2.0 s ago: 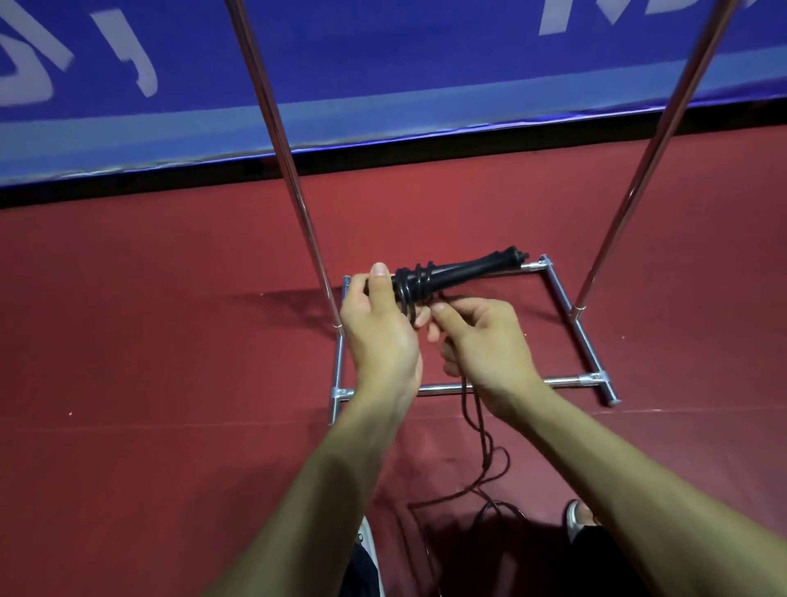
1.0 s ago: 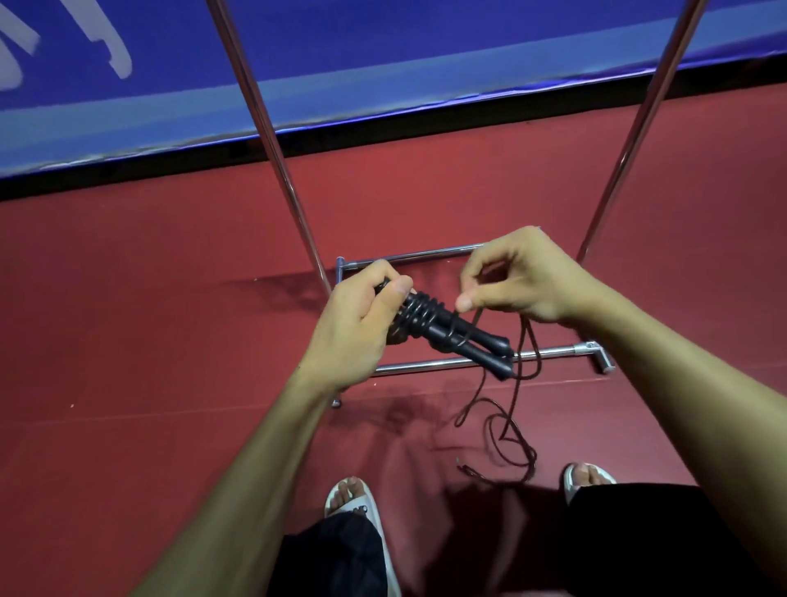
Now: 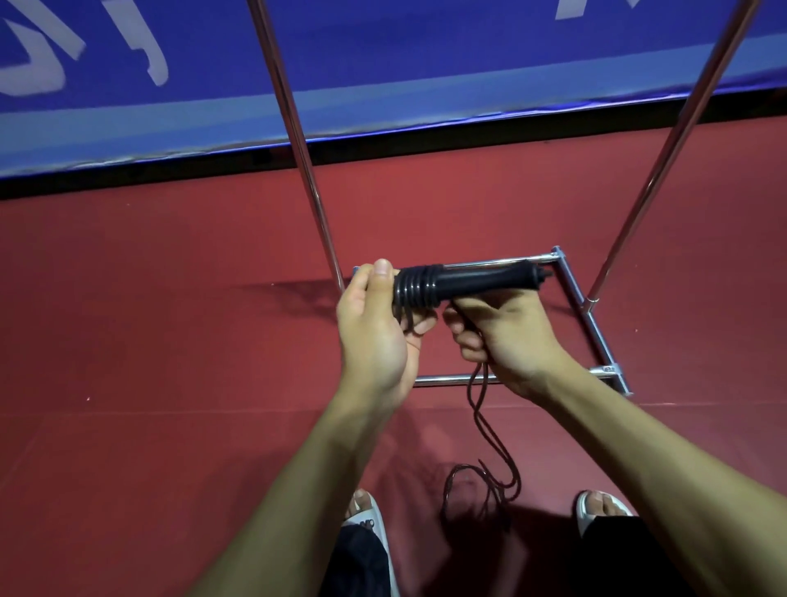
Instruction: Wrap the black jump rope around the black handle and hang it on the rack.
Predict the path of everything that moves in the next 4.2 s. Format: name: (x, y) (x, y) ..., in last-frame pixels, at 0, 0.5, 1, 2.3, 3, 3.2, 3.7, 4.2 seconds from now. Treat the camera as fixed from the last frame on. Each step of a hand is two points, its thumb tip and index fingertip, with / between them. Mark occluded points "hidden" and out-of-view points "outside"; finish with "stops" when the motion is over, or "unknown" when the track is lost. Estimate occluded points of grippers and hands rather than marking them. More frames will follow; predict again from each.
black jump rope: (449, 283) (426, 278) (431, 306) (459, 295) (401, 289) (413, 299) (444, 339) (457, 310)
left hand: (382, 262)/(399, 282) (367, 253)/(379, 280) (394, 275)/(390, 294) (383, 267)/(405, 290) (339, 270)/(349, 291) (363, 275)/(367, 297) (398, 284)/(402, 316) (383, 272)/(391, 300)
right hand: (448, 298)/(445, 306) (435, 298)/(429, 319) (436, 342)/(452, 314) (452, 295)/(465, 282) (425, 328)/(443, 338) (461, 312)/(451, 298) (466, 344)/(477, 336) (468, 322)/(481, 307)

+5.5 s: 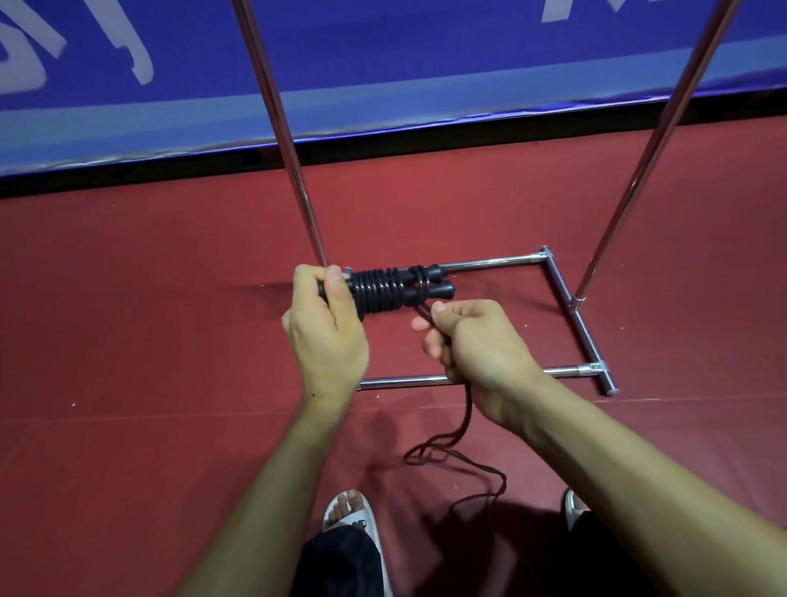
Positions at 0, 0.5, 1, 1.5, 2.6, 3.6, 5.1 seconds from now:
black jump rope: (387, 289) (402, 291) (395, 291) (386, 287) (386, 327) (389, 309) (379, 333)
left hand: (327, 268)/(340, 285) (339, 274)/(353, 296) (326, 265)/(347, 283) (310, 263)/(334, 279) (335, 278)/(343, 306) (317, 278)/(332, 306) (323, 276)/(339, 306)
right hand: (434, 304)/(414, 331) (432, 273)/(411, 325) (417, 280)/(399, 336) (409, 277)/(393, 330) (427, 337)/(428, 329) (409, 318)/(411, 309) (434, 356)/(429, 324)

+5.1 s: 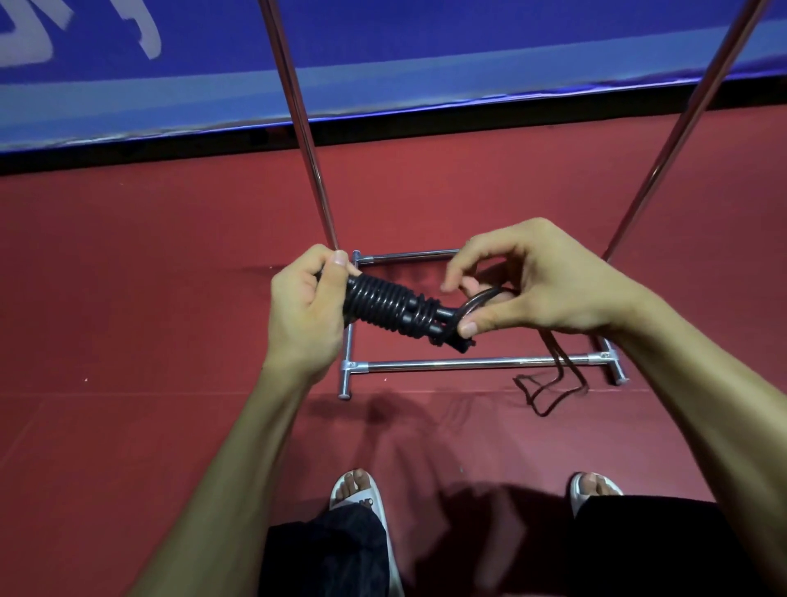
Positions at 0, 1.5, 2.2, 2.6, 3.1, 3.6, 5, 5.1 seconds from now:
black jump rope: (400, 309) (423, 313) (405, 288) (392, 275) (400, 299) (433, 296) (356, 277) (364, 278)
left hand: (342, 250)/(359, 281) (354, 248)/(368, 282) (319, 243)/(341, 268) (309, 237)/(333, 263) (332, 244)/(352, 271) (359, 259)/(375, 284) (281, 242)/(302, 261) (293, 241)/(309, 264)
right hand: (455, 334)/(452, 300) (459, 287)/(457, 266) (426, 301)/(423, 254) (419, 281)/(422, 245) (400, 301)/(382, 294) (446, 252)/(456, 283) (418, 298)/(415, 312) (404, 317)/(418, 299)

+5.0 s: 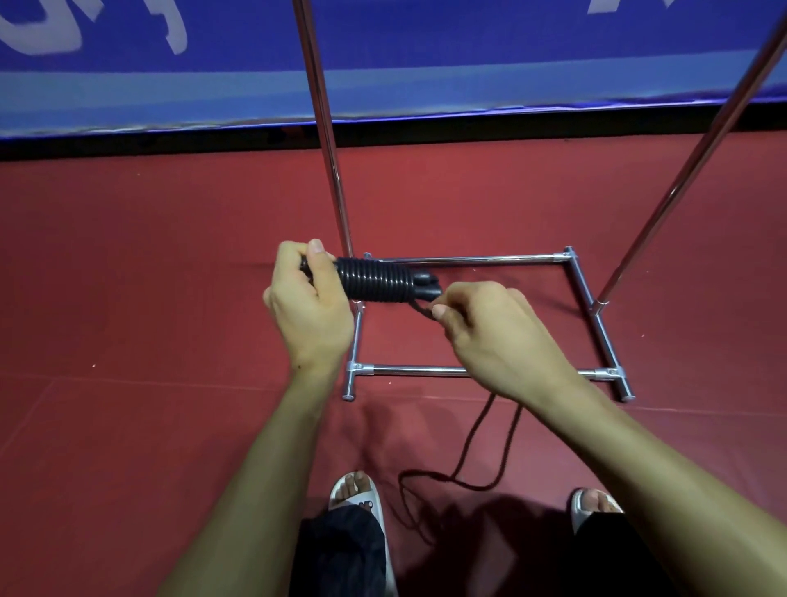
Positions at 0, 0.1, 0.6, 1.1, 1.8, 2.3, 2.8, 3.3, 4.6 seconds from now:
black jump rope: (376, 281) (384, 281) (415, 321) (422, 333) (421, 329) (419, 310) (412, 294) (393, 277) (407, 310)
left hand: (305, 242)/(324, 262) (318, 241)/(331, 265) (370, 258)/(377, 289) (371, 255)/(384, 291) (361, 253)/(375, 287) (348, 248)/(365, 278) (339, 254)/(357, 280) (306, 245)/(335, 269) (355, 254)/(357, 283)
right hand: (437, 305)/(432, 318) (422, 323)/(436, 305) (463, 322)/(469, 320) (469, 329)/(486, 314) (466, 326)/(482, 319) (468, 297)/(490, 308) (447, 289)/(463, 275) (435, 298)/(430, 302) (456, 313)/(465, 308)

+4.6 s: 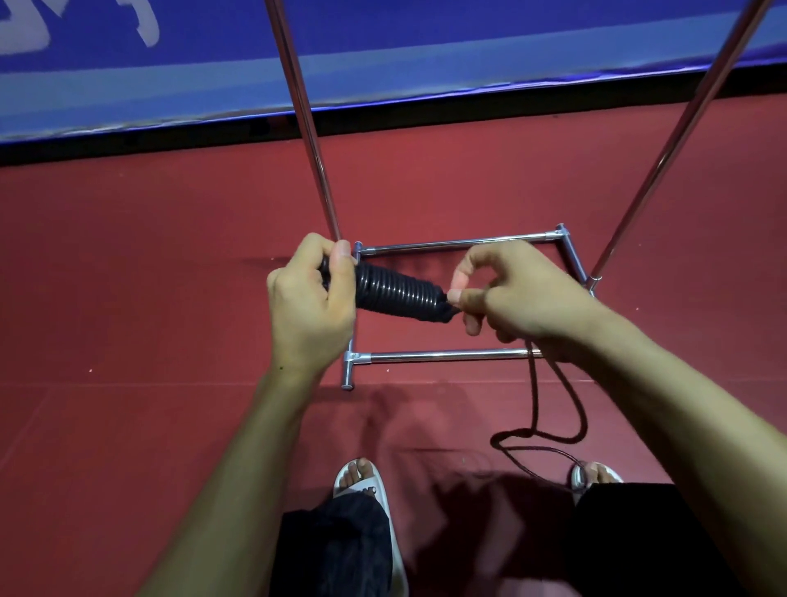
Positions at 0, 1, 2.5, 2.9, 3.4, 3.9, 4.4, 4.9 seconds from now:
black jump rope: (393, 293) (407, 331) (382, 287) (383, 267) (406, 266) (398, 258) (414, 269) (444, 321)
left hand: (336, 238)/(341, 268) (355, 246)/(368, 282) (310, 233)/(327, 261) (334, 247)/(339, 256) (354, 243)/(359, 252) (336, 258)/(356, 264) (348, 224)/(366, 251) (420, 255)/(423, 282)
right hand: (444, 294)/(452, 288) (454, 343)/(467, 346) (422, 285)/(449, 264) (442, 235)/(443, 248) (468, 219)/(458, 235) (440, 271)/(432, 245) (437, 321)/(466, 336) (479, 338)/(482, 321)

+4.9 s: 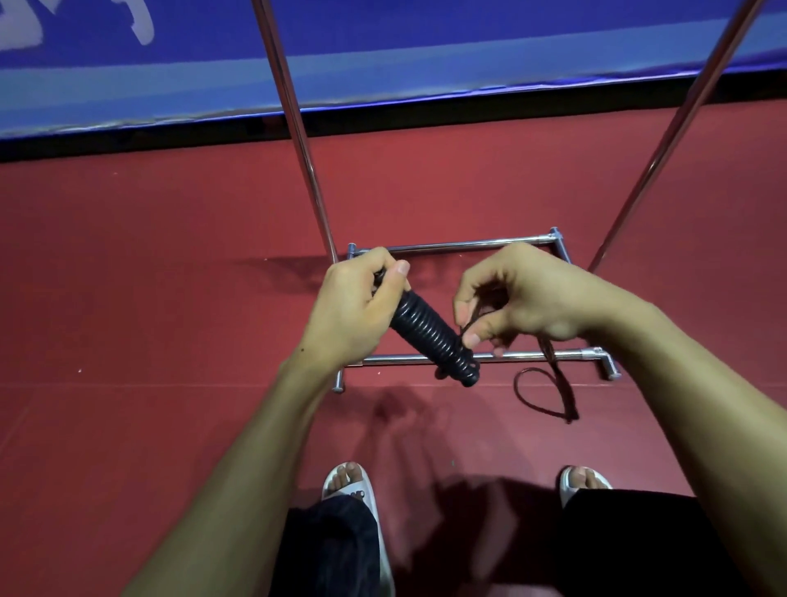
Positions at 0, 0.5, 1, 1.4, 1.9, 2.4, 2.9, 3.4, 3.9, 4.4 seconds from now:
black jump rope: (424, 329) (423, 337) (420, 321) (414, 316) (389, 301) (412, 320) (424, 323) (415, 275) (398, 268) (414, 268)
left hand: (401, 262)/(403, 289) (395, 254)/(403, 291) (374, 246)/(384, 283) (360, 237)/(376, 276) (330, 234)/(342, 269) (359, 239)/(371, 277) (373, 244)/(382, 279) (347, 243)/(364, 263) (318, 251)/(344, 270) (327, 244)/(355, 268)
right hand: (460, 346)/(462, 329) (456, 330)/(462, 342) (486, 290)/(465, 302) (447, 301)/(452, 321) (450, 289)/(451, 306) (449, 271)/(451, 295) (430, 290)/(455, 292) (446, 281)/(452, 301) (432, 263)/(445, 315) (422, 274)/(445, 309)

